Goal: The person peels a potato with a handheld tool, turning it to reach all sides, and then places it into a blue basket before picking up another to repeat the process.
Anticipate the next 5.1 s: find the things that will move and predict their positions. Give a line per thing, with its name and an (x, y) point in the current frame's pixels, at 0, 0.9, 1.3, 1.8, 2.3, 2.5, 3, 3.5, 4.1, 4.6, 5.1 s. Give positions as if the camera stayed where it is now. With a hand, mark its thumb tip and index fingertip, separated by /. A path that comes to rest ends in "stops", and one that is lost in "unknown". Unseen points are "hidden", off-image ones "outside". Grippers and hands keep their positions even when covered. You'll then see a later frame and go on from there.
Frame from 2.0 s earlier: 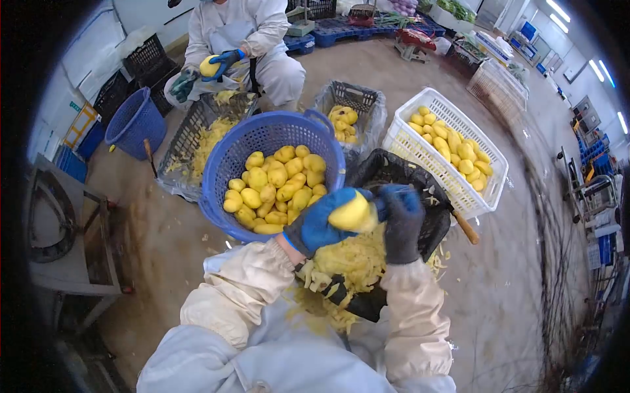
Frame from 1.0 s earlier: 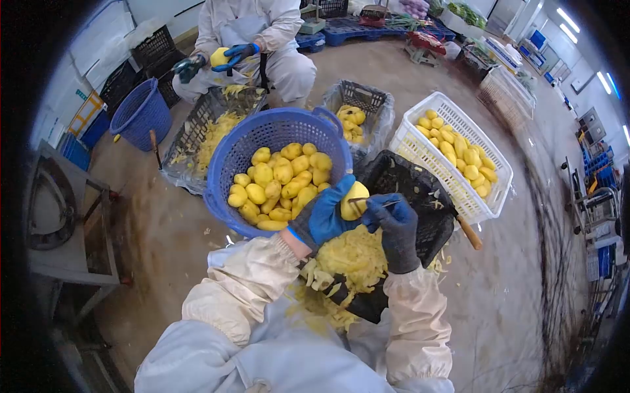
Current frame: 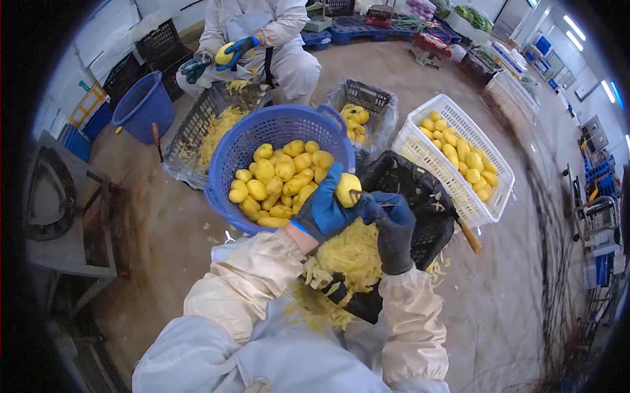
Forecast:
metal vegetable peeler: (364, 198) (364, 199) (362, 207) (412, 193) (420, 192) (387, 201) (395, 202) (421, 195) (427, 195) (432, 193) (416, 196)
oval yellow potato: (348, 191) (349, 191) (363, 195) (366, 204) (379, 216) (379, 203) (385, 206) (386, 204) (387, 202) (390, 209) (383, 203)
left hand: (335, 167)/(353, 175) (339, 168)/(361, 176) (355, 176)/(378, 184) (362, 185)/(382, 190) (369, 194)/(389, 194) (370, 191)/(392, 191) (383, 216)/(392, 188) (382, 224)/(388, 186) (382, 214)/(388, 182) (372, 206)/(387, 192) (366, 193)/(380, 190)
right hand: (372, 203)/(373, 200) (372, 205)/(373, 199) (375, 209)/(376, 202) (421, 193)/(418, 194) (431, 191)/(426, 191) (405, 196)/(400, 197) (409, 193)/(401, 195) (432, 195)/(429, 196) (443, 191)/(435, 193) (448, 191)/(441, 192) (432, 194)/(426, 194)

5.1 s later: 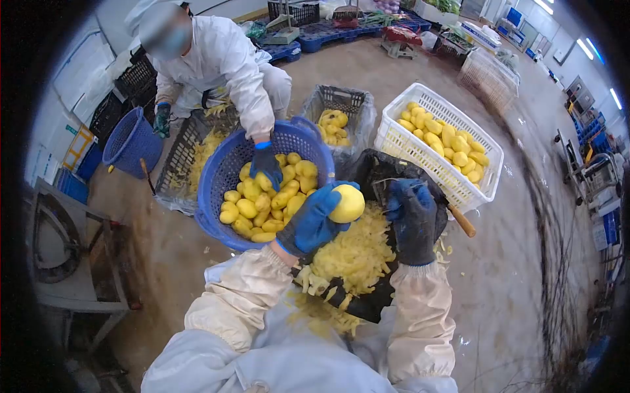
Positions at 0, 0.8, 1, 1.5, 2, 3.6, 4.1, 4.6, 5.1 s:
metal vegetable peeler: (386, 190) (391, 189) (399, 185) (418, 187) (418, 187) (332, 207) (377, 189) (364, 197) (388, 190)
oval yellow potato: (345, 203) (350, 203) (348, 210) (476, 134) hidden hidden hidden hidden hidden
long yellow potato: hidden hidden hidden hidden hidden (318, 219) (329, 225) (329, 220) (337, 219)
left hand: (335, 196)/(351, 190) (337, 191)/(353, 189) (338, 200)/(349, 200) (351, 171)/(370, 168) (281, 195)/(278, 191) (316, 201)/(338, 200) (320, 202)/(341, 206) (329, 214)/(343, 192) (343, 232)/(344, 189)
right hand: (402, 185)/(396, 186) (398, 185)/(399, 184) (411, 183)/(409, 183) (432, 185)/(429, 185) (422, 183)/(421, 176) (350, 203)/(350, 202) (377, 189)/(377, 190) (375, 191)/(371, 193) (386, 189)/(385, 190)

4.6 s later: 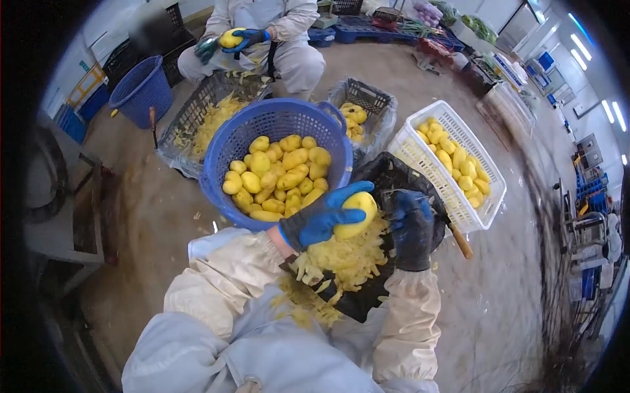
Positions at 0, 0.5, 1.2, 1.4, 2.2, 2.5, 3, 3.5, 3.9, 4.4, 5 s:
metal vegetable peeler: (392, 200) (413, 199) (415, 197) (405, 201) (382, 198) (352, 203) (344, 205) (408, 189) (370, 197) (387, 197) (408, 199)
long yellow potato: (355, 215) (365, 216) (365, 221) (359, 208) (345, 205) (341, 196) (342, 193) (346, 199) (353, 205) (356, 210) (368, 221)
left hand: (361, 209)/(372, 191) (370, 230)/(376, 188) (371, 237)/(376, 202) (362, 202)/(372, 190) (340, 184)/(358, 192) (337, 179)/(352, 184) (335, 177)/(348, 182) (353, 192)/(356, 188) (359, 202)/(366, 189) (360, 201)/(372, 198) (371, 212)/(378, 194)
right hand: (404, 197)/(399, 198) (413, 198)/(409, 198) (416, 196)/(414, 198) (421, 196)/(415, 197) (380, 204)/(382, 200) (370, 206)/(370, 203) (361, 207)/(361, 205) (405, 194)/(405, 192) (387, 200)/(384, 198) (398, 198)/(392, 196) (414, 199)/(407, 200)

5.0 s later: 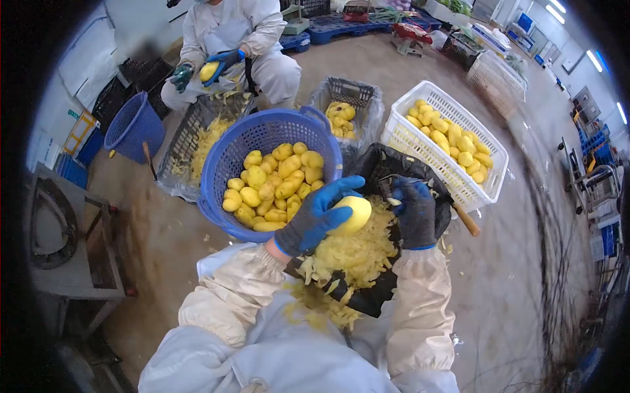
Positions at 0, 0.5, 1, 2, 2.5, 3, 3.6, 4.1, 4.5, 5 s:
metal vegetable peeler: (394, 186) (395, 177) (401, 177) (353, 199) (383, 177) (345, 194) (385, 179) (380, 187) (367, 195) (430, 173)
long yellow potato: (350, 215) (343, 213) (346, 212) (327, 188) (329, 184) (338, 198) (338, 207) (347, 210) (348, 207) (443, 178)
left hand: (347, 205)/(360, 186) (334, 183)/(360, 195) (341, 200)/(361, 197) (317, 174)/(331, 173) (316, 170)/(330, 168) (333, 180)/(352, 178) (336, 193)/(357, 193) (352, 197)/(360, 187) (346, 190)/(363, 196) (422, 185)/(434, 174)
right hand: (400, 184)/(393, 187) (398, 178)/(394, 180) (404, 178)/(401, 179) (364, 194)/(365, 190) (383, 183)/(381, 183) (372, 188)/(370, 187) (386, 183)/(384, 183) (385, 188)/(380, 192) (390, 184)/(385, 187) (438, 179)/(427, 178)

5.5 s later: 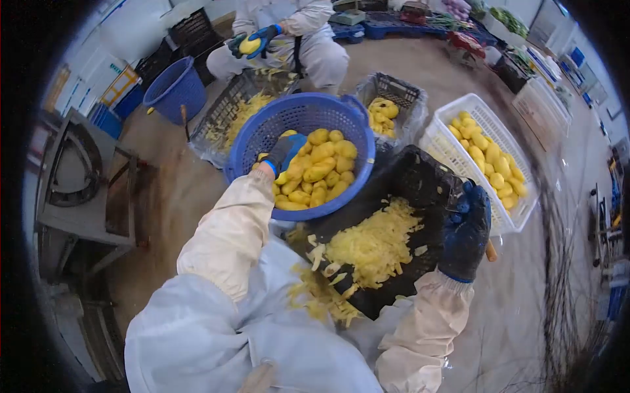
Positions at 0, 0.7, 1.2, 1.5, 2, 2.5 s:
metal vegetable peeler: (456, 195) (424, 181) (388, 189) (360, 201) (345, 204) (337, 212)
large curved yellow potato: hidden (314, 186) (333, 154) (350, 188) (351, 187) (357, 186)
left hand: (303, 136)/(307, 136) (324, 176)/(321, 156) (328, 139)/(343, 139) (343, 165)/(366, 171) (346, 174)/(365, 171) (352, 189)/(363, 167)
right hand: (462, 198)/(465, 186) (443, 179)/(434, 180) (403, 185)/(399, 186) (358, 200)/(361, 198) (362, 197)/(363, 198) (348, 209)/(351, 207)

